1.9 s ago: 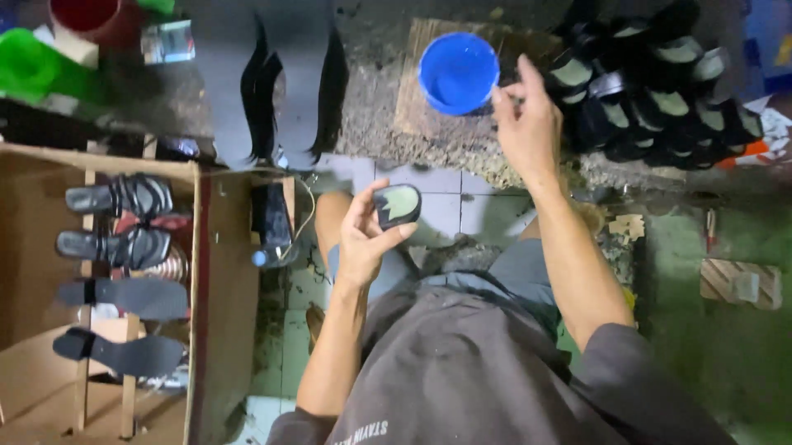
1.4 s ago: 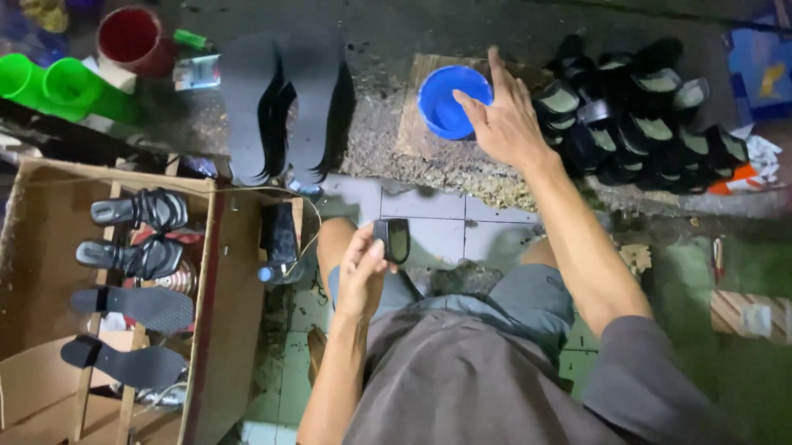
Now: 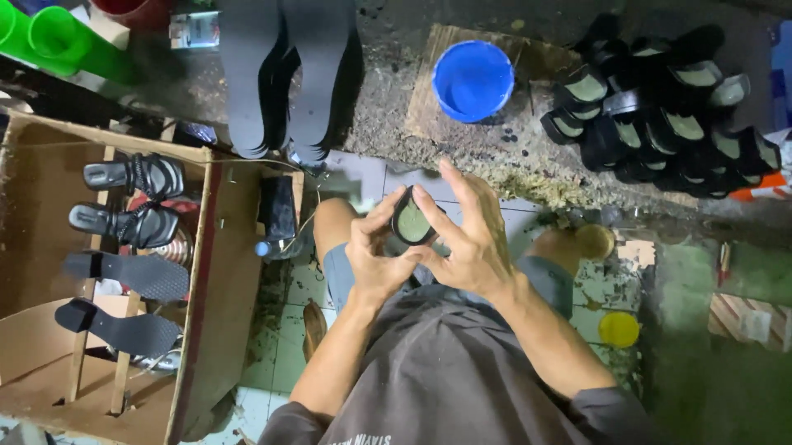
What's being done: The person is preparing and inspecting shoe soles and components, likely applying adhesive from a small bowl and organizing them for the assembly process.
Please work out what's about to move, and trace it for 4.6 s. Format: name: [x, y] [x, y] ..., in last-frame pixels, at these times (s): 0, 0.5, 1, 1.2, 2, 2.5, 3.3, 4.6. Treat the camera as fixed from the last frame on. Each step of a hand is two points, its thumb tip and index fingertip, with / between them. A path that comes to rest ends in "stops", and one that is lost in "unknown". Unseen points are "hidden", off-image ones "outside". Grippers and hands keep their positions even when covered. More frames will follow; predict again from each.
black heel block with pale green inside: [413, 219] [423, 219] [422, 243] [420, 238] [414, 225] [455, 227] [499, 218] [498, 252]
flat black shoe sole: [317, 64] [317, 64] [317, 64] [317, 64] [317, 64] [317, 64] [310, 59] [519, 284]
left hand: [434, 246]/[392, 211] [431, 250]/[406, 201] [407, 268]/[427, 219] [402, 263]/[426, 215] [394, 193]/[418, 223] [401, 187]/[398, 176] [309, 148]/[306, 132] [478, 226]/[509, 233]
right hand: [402, 256]/[411, 188] [422, 284]/[402, 217] [453, 294]/[401, 248] [462, 307]/[408, 266] [432, 296]/[395, 237] [449, 255]/[504, 167] [525, 239]/[527, 182] [487, 269]/[547, 258]

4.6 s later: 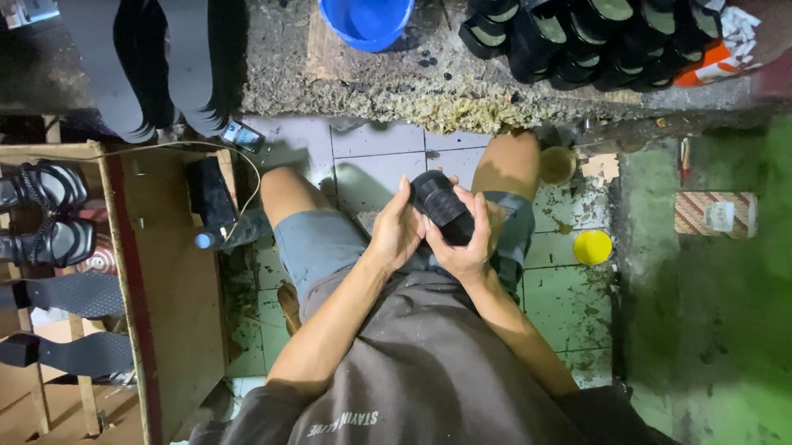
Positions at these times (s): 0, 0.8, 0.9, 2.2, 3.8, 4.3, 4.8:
black heel block with pale green inside: [434, 195] [431, 195] [425, 192] [374, 137] hidden hidden hidden
flat black shoe sole: [455, 225] [448, 224] [442, 220] [393, 203] hidden hidden hidden
left hand: [408, 171]/[444, 172] [405, 179]/[434, 172] [427, 196]/[431, 172] [382, 145]/[377, 134] [498, 263]/[512, 231] [426, 233]/[419, 209] [376, 178]/[378, 196]
right hand: [427, 215]/[482, 191] [416, 214]/[471, 181] [419, 213]/[471, 182] [416, 207]/[445, 153] unknown

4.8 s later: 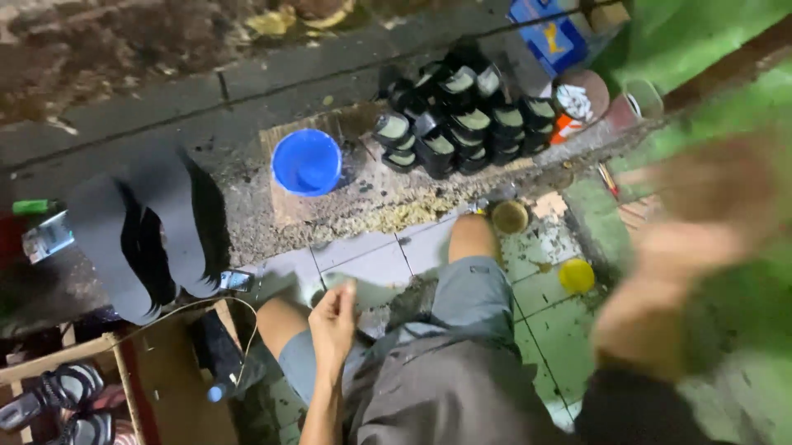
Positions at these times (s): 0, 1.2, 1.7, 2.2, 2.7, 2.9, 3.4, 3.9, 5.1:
black heel block with pale green inside: [392, 129] [309, 304] [303, 301] [318, 296] [322, 292] [325, 291] [331, 311] [333, 294] [415, 253]
left hand: [349, 287]/[356, 301] [301, 314]/[299, 299] [318, 315]/[275, 305] [331, 315]/[281, 307] [334, 313]/[286, 296] [332, 320]/[292, 292] [314, 351]/[318, 296] [285, 297]/[328, 296] [218, 311]/[206, 289]

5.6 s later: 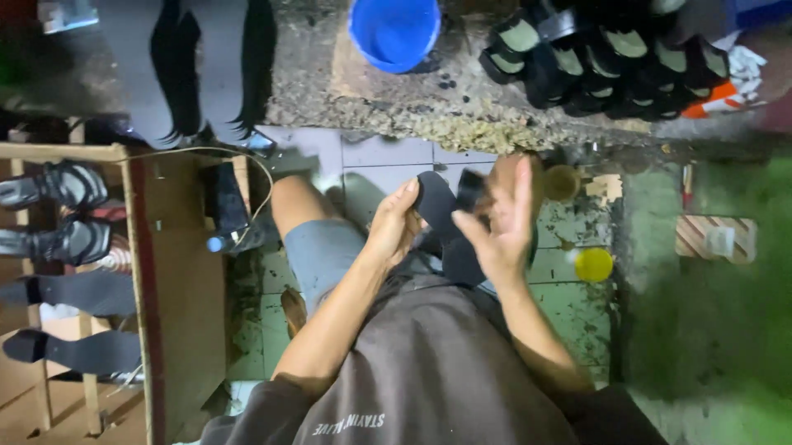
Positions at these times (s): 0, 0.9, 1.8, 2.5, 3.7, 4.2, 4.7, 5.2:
black heel block with pale green inside: [471, 192] [436, 199] [421, 196] [410, 177] hidden hidden hidden hidden
flat black shoe sole: [450, 230] [468, 226] [446, 219] [437, 217] hidden hidden hidden hidden
left hand: [413, 187]/[423, 181] [442, 217]/[435, 180] [436, 202]/[427, 191] [416, 176]/[412, 172] [475, 252]/[483, 244] [416, 232]/[422, 226] [403, 244]/[401, 232] [419, 228]/[402, 244]
right hand: [458, 215]/[531, 160] [443, 213]/[486, 188] [422, 214]/[460, 186] [441, 217]/[472, 175] unknown

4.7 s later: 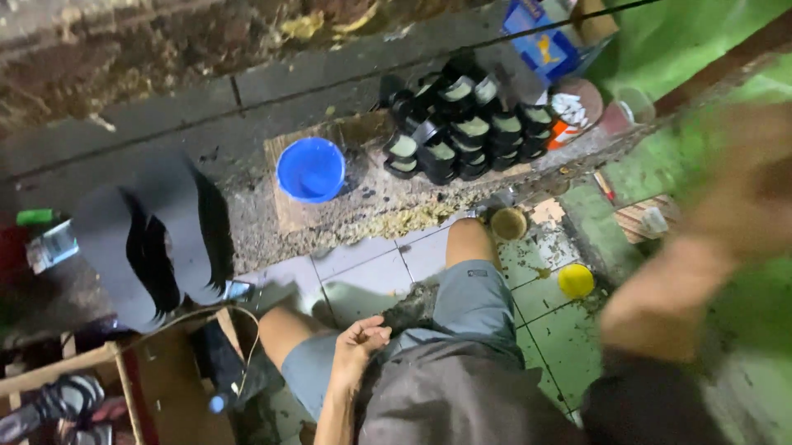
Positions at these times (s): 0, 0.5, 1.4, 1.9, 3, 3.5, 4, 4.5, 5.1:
black heel block with pale green inside: [402, 147] [402, 147] [336, 317] [324, 298] [332, 286] [344, 301] [317, 289] [347, 301] [328, 298]
left hand: [386, 331]/[382, 320] [390, 312]/[382, 331] [342, 325]/[322, 305] [330, 318]/[298, 311] [340, 306]/[296, 291] [332, 333]/[320, 292] [273, 293]/[316, 281] [306, 289]/[331, 292] [285, 291]/[317, 280]

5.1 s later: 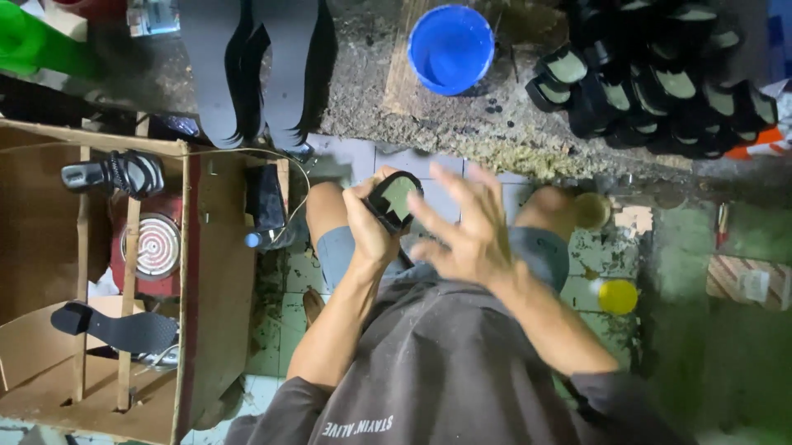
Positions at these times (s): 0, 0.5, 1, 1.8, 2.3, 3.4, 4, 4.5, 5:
black heel block with pale green inside: [396, 200] [449, 210] [491, 214] [481, 223] [467, 219] [455, 217] [441, 197] [465, 182] [480, 188]
flat black shoe sole: [290, 61] [290, 61] [281, 85] [497, 252] [489, 249] [477, 243] [470, 238] [488, 234] [499, 240]
left hand: [369, 175]/[402, 179] [369, 154]/[393, 163] [309, 195]/[308, 178] [468, 230]/[456, 189] [471, 233]/[463, 196] [466, 222]/[458, 212] [450, 196]/[442, 190] [473, 188]/[471, 174] [497, 205]/[487, 174]
right hand: [414, 263]/[402, 201] [439, 237]/[488, 146] [511, 230]/[531, 168] [468, 237]/[530, 214] [470, 231]/[515, 212] [458, 231]/[497, 204] [454, 250]/[507, 201] [470, 242]/[541, 196] [457, 248]/[542, 199]

